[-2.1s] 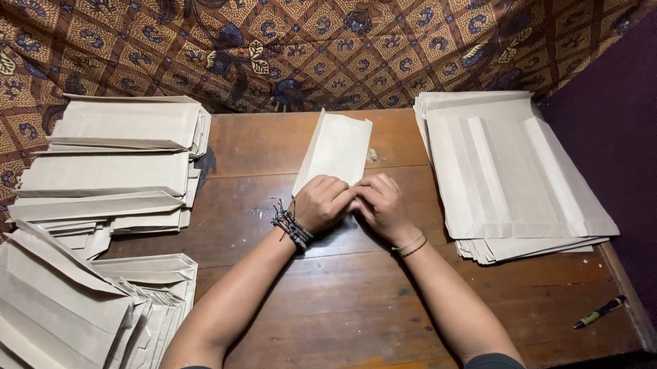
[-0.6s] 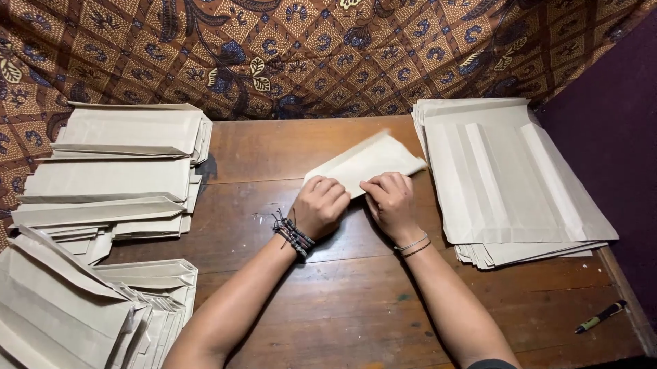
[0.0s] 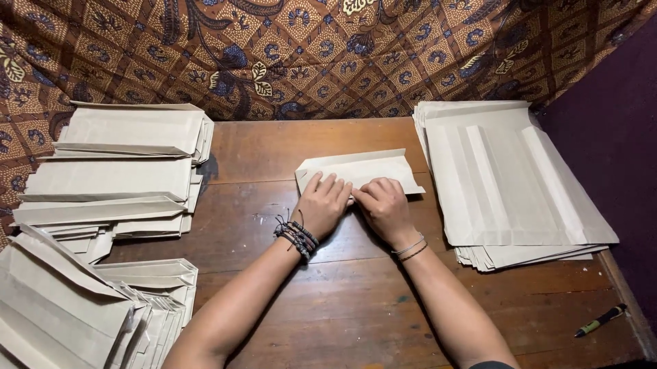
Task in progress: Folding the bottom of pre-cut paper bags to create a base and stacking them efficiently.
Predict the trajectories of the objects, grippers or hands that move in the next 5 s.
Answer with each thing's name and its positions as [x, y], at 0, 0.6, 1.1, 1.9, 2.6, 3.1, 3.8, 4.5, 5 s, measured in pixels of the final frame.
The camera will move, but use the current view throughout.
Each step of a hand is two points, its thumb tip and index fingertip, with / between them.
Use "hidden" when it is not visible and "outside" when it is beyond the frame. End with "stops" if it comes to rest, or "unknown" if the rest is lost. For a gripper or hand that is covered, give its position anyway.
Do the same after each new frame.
small beige paper bag: [358, 176] [345, 176] [340, 176] [328, 178] [318, 178] [313, 177] [305, 178] [298, 178] [293, 180]
left hand: [353, 198]/[351, 185] [342, 193]/[342, 188] [344, 195]/[345, 188] [340, 193]/[343, 188] [341, 193]/[343, 188] [344, 195]/[345, 189] stops

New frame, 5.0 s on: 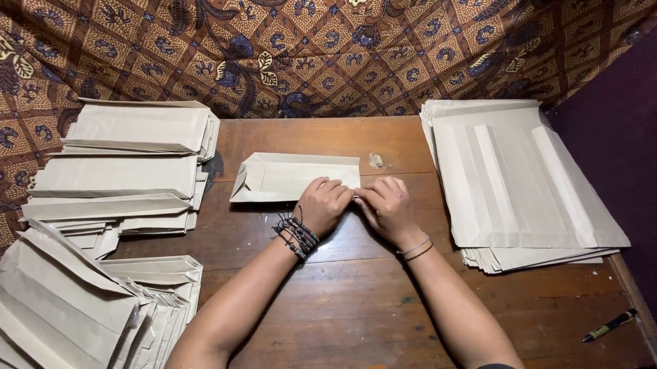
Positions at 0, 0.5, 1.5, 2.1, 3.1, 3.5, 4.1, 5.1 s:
small beige paper bag: [298, 178] [310, 180] [331, 172] [343, 174] [369, 170] [380, 171] [385, 174] [382, 177]
right hand: [358, 198]/[358, 194] [360, 196]/[356, 194] [368, 192]/[363, 188] [364, 193]/[358, 190] [371, 191]/[366, 185] [369, 191]/[363, 186] [366, 194]/[359, 190] [364, 194]/[359, 190]

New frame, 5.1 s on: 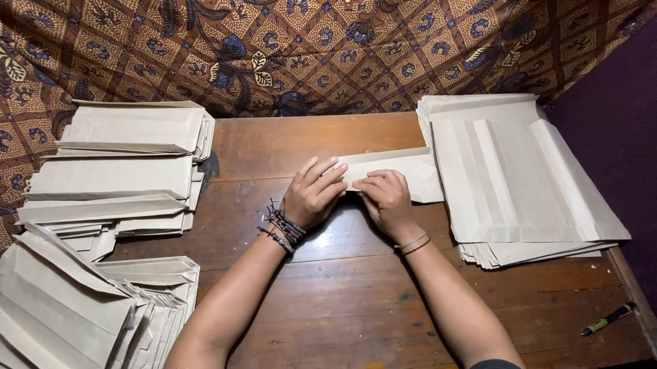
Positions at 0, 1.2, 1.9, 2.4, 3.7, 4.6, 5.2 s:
small beige paper bag: [378, 174] [370, 170] [362, 168] [352, 171] [322, 168] [349, 170] [351, 184]
left hand: [348, 190]/[345, 186] [353, 195]/[351, 190] [349, 191]/[347, 183] [337, 185]/[339, 180] [338, 185]/[338, 180] [343, 202]/[340, 189] [350, 211]/[353, 185]
right hand: [360, 192]/[355, 188] [357, 195]/[352, 191] [364, 189]/[357, 183] [363, 193]/[357, 187] [363, 189]/[361, 186] [358, 199]/[354, 182] [356, 201]/[368, 198]

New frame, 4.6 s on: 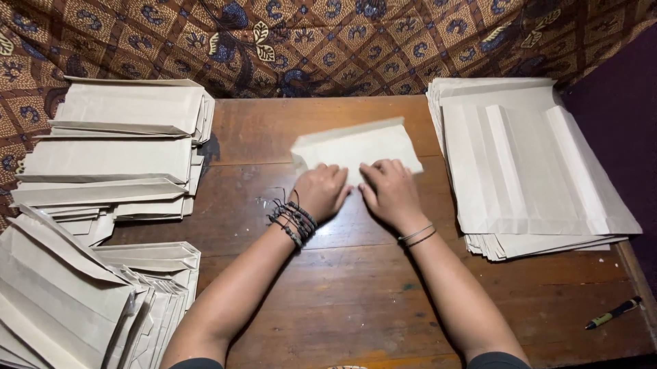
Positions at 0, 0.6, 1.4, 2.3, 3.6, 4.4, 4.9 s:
small beige paper bag: [355, 156] [357, 171] [338, 163] [356, 103] [347, 167] stops
left hand: [349, 189]/[345, 175] [355, 199]/[359, 173] [352, 189]/[357, 166] [370, 207]/[375, 180] [359, 179]/[346, 143] [343, 190]/[315, 140] [378, 206]/[368, 190]
right hand: [364, 187]/[360, 169] [362, 189]/[374, 186] [360, 190]/[379, 193] [409, 174]/[397, 150] [355, 171]/[366, 145] [371, 180]/[392, 150] [383, 169]/[392, 148]

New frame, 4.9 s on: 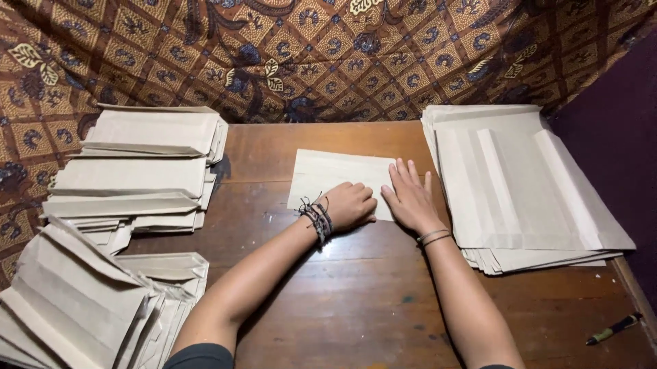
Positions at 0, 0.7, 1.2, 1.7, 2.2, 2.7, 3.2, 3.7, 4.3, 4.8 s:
small beige paper bag: [346, 184] [340, 170] [339, 170] [336, 173] [335, 171] [337, 168] [337, 168] [340, 166] stops
left hand: [378, 221]/[368, 205] [367, 201]/[363, 187] [364, 202]/[362, 187] [363, 195]/[357, 189] [365, 196]/[361, 184] [363, 196]/[353, 194] [360, 195]/[345, 191] [350, 194]/[331, 189] [330, 192]/[310, 188] [321, 191]/[301, 189]
right hand: [382, 186]/[390, 166] [388, 202]/[380, 182] [388, 202]/[379, 181] [385, 201]/[381, 181] [380, 198]/[376, 194] [382, 195]/[379, 192] [380, 194]/[379, 193] [382, 189]/[381, 189] stops

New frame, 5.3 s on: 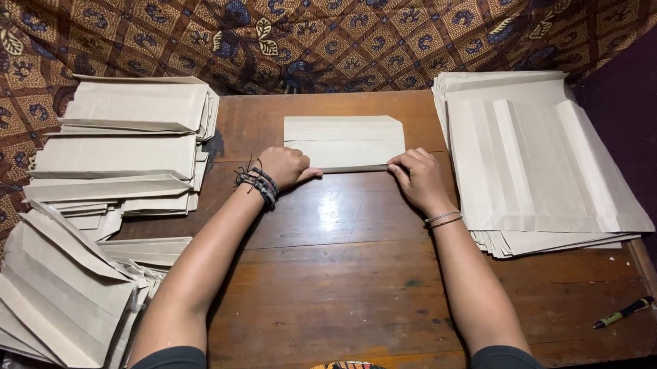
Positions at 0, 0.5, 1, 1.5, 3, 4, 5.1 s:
small beige paper bag: [344, 144] [333, 150] [353, 184] [355, 188] [369, 196] stops
left hand: [319, 174]/[298, 170] [321, 189]/[300, 195] [381, 186]/[381, 169] [384, 185]/[381, 148] [375, 180]/[366, 146] stops
right hand: [391, 166]/[390, 166] [399, 162]/[398, 160] [409, 155]/[409, 150] [400, 156]/[402, 143] [376, 138]/[384, 143] [378, 140]/[386, 143] [381, 149]/[392, 153]

